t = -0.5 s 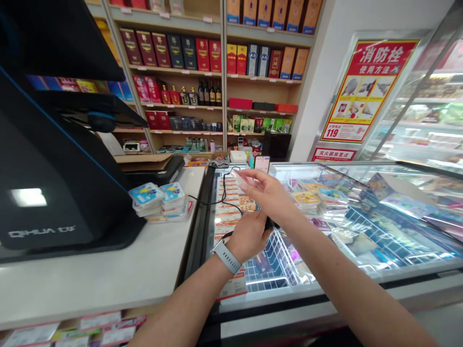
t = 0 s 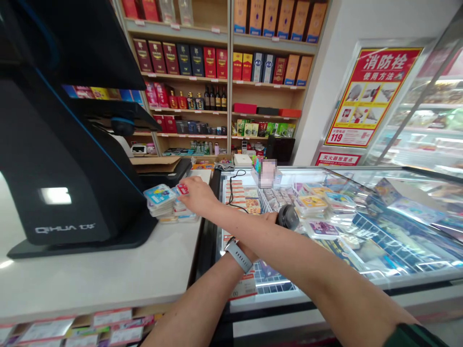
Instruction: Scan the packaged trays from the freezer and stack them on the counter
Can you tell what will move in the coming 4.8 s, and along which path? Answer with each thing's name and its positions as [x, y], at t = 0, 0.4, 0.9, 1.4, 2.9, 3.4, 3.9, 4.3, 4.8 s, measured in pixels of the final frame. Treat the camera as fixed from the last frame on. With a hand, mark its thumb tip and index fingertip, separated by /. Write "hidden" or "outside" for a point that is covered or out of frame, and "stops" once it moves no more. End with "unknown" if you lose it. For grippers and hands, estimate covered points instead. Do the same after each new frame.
yellow-label packaged tray: [316, 189] [316, 189] [316, 189] [316, 189] [316, 189] [327, 201] [333, 201] [334, 200] [314, 200]
left hand: [280, 230]/[280, 224] [279, 230]/[277, 219] [277, 230]/[280, 218] [279, 230]/[284, 218] [278, 229]/[281, 213] stops
right hand: [179, 197]/[180, 185] [167, 206]/[176, 191] [174, 200]/[184, 185] [273, 210]/[273, 190] [318, 215]/[310, 204] [333, 208]/[334, 201] [340, 207]/[344, 205] [347, 202]/[350, 192] [332, 206]/[331, 203]

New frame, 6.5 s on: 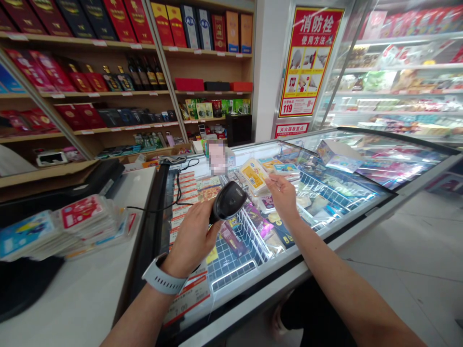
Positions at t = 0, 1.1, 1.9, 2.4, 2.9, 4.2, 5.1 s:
yellow-label packaged tray: [255, 175] [253, 177] [252, 177] [251, 172] [67, 191] [85, 202] [85, 202]
left hand: [220, 220]/[221, 202] [221, 221]/[223, 203] [221, 221]/[224, 202] [223, 222]/[225, 205] [216, 217]/[223, 212] [222, 219]/[228, 206] [223, 222]/[226, 203]
right hand: [267, 180]/[267, 177] [265, 181]/[265, 178] [264, 181]/[265, 178] [263, 178]/[263, 174] [84, 196]/[88, 198] [193, 202]/[197, 200] [256, 193]/[257, 182]

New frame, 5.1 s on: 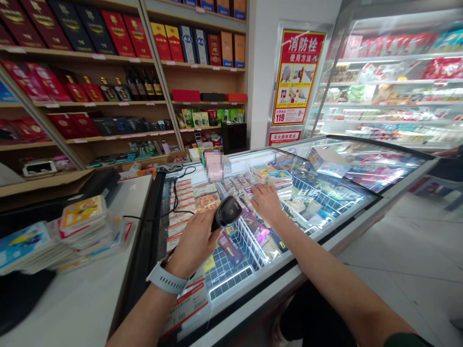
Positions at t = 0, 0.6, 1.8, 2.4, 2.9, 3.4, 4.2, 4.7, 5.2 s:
purple-label packaged tray: [252, 193] [263, 187] [265, 185] [268, 179] [261, 182] [255, 181] [256, 180] [253, 183] [252, 184]
right hand: [252, 199]/[252, 188] [265, 188]/[267, 184] [271, 183]/[274, 183] [278, 179]/[275, 178] [269, 185]/[268, 183] [265, 187]/[266, 182] [265, 187]/[267, 183] [261, 189]/[263, 185] [261, 189]/[262, 186]

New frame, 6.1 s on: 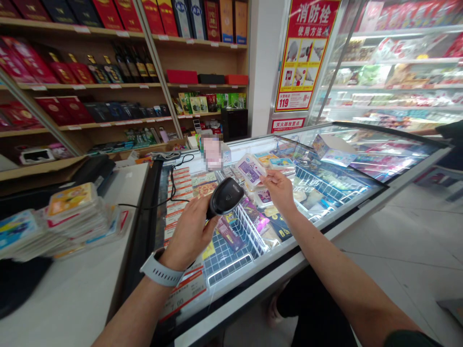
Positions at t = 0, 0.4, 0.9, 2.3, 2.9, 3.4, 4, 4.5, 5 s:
black barcode scanner: [225, 197] [225, 196] [225, 196] hidden [226, 202] [226, 202] [214, 215] [227, 202] [226, 203]
purple-label packaged tray: [251, 171] [251, 170] [251, 171] outside hidden hidden [4, 223] stops
right hand: [261, 177]/[262, 173] [261, 178]/[262, 173] [261, 177]/[262, 174] outside outside outside [184, 187]/[191, 173] [272, 204]/[270, 189] [273, 211]/[272, 196]

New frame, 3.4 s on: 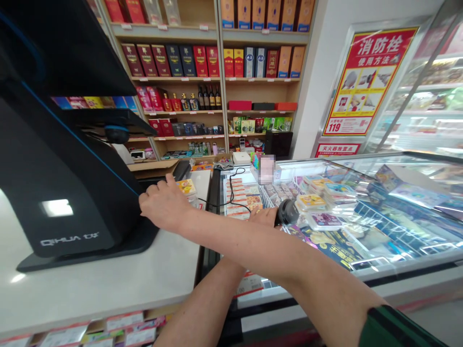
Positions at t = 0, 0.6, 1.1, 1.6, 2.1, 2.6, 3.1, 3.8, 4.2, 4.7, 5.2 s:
black barcode scanner: [287, 213] [276, 222] [288, 214] [288, 214] [288, 213] [287, 213] [287, 213] [285, 210] [281, 207] stops
purple-label packaged tray: [326, 221] [326, 221] [326, 221] [326, 221] [330, 225] [329, 222] [331, 221] [323, 194] [295, 187] stops
left hand: [279, 223]/[280, 216] [279, 224]/[285, 214] [282, 225]/[284, 212] [281, 225]/[284, 211] [282, 225]/[283, 210] [280, 225]/[283, 210] [280, 225]/[282, 210] [278, 223]/[280, 207] [275, 218]/[277, 205] stops
right hand: [142, 207]/[149, 200] [271, 192]/[271, 183] [328, 227]/[326, 212] [330, 235]/[329, 219] [333, 235]/[332, 221] [345, 226]/[342, 214] [345, 230]/[342, 217] [333, 203]/[335, 198] [306, 192]/[307, 191] [303, 197]/[308, 198] [303, 198]/[307, 199]

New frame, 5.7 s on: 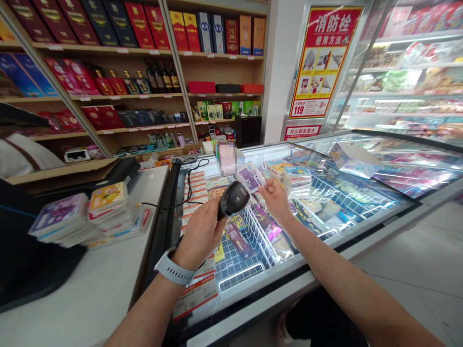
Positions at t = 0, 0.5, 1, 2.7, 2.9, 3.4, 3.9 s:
purple-label packaged tray: [250, 178] [250, 179] [251, 179] [75, 196] [91, 199] stops
right hand: [259, 187]/[265, 187] [259, 187]/[264, 187] [259, 187]/[265, 186] [81, 209]/[84, 207] [101, 220]/[91, 193] [88, 217]/[83, 192] [189, 203]/[193, 181]

